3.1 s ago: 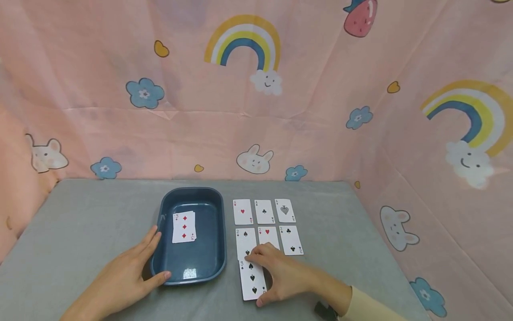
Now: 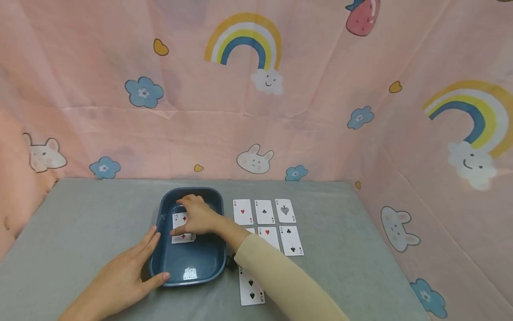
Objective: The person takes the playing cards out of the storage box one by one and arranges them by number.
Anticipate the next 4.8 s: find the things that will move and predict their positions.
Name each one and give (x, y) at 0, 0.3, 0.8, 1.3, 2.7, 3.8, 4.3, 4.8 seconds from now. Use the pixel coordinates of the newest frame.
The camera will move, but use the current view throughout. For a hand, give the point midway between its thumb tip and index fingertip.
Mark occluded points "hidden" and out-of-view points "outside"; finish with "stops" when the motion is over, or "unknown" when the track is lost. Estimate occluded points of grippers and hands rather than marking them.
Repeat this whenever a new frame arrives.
three of diamonds playing card: (184, 227) (183, 228) (183, 227) (183, 228) (183, 229) (195, 221) (212, 223) (234, 228)
right hand: (183, 215) (185, 222) (186, 226) (185, 227) (186, 227) (195, 222) (212, 224) (233, 229)

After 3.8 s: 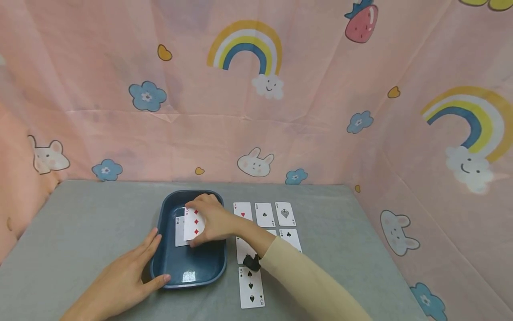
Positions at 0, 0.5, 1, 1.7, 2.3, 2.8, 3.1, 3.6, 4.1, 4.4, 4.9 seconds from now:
three of diamonds playing card: (196, 223) (213, 225) (234, 230) (266, 254) (281, 271) (281, 278) (280, 279) stops
right hand: (196, 224) (212, 226) (234, 232) (263, 255) (279, 272) (279, 283) (280, 279) (270, 242) (241, 220) (225, 215) (202, 210)

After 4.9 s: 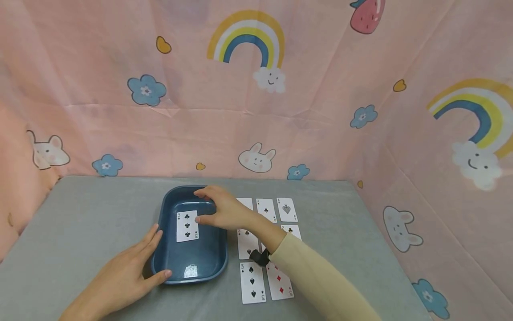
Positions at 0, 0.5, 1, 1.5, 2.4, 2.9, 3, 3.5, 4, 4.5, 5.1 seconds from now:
three of clubs playing card: (187, 226) (187, 226) (187, 226) (186, 227) (186, 229) (185, 228) (184, 228) (187, 226) (195, 231) (210, 235) (237, 241)
right hand: (203, 206) (190, 211) (190, 220) (192, 224) (192, 229) (191, 227) (190, 226) (192, 225) (200, 230) (215, 234) (241, 240)

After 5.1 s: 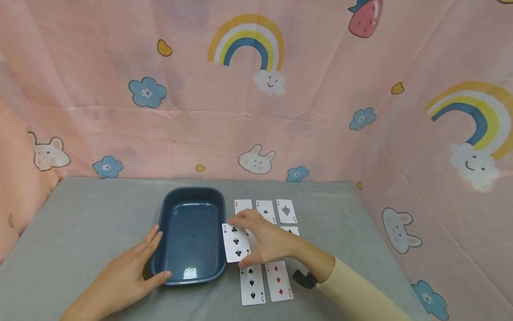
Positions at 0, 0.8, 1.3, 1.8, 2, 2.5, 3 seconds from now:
three of clubs playing card: (236, 242) (268, 253) (285, 260) (300, 266) (303, 271) (303, 276) (303, 279)
right hand: (241, 241) (273, 252) (289, 259) (304, 267) (306, 270) (307, 277) (306, 279)

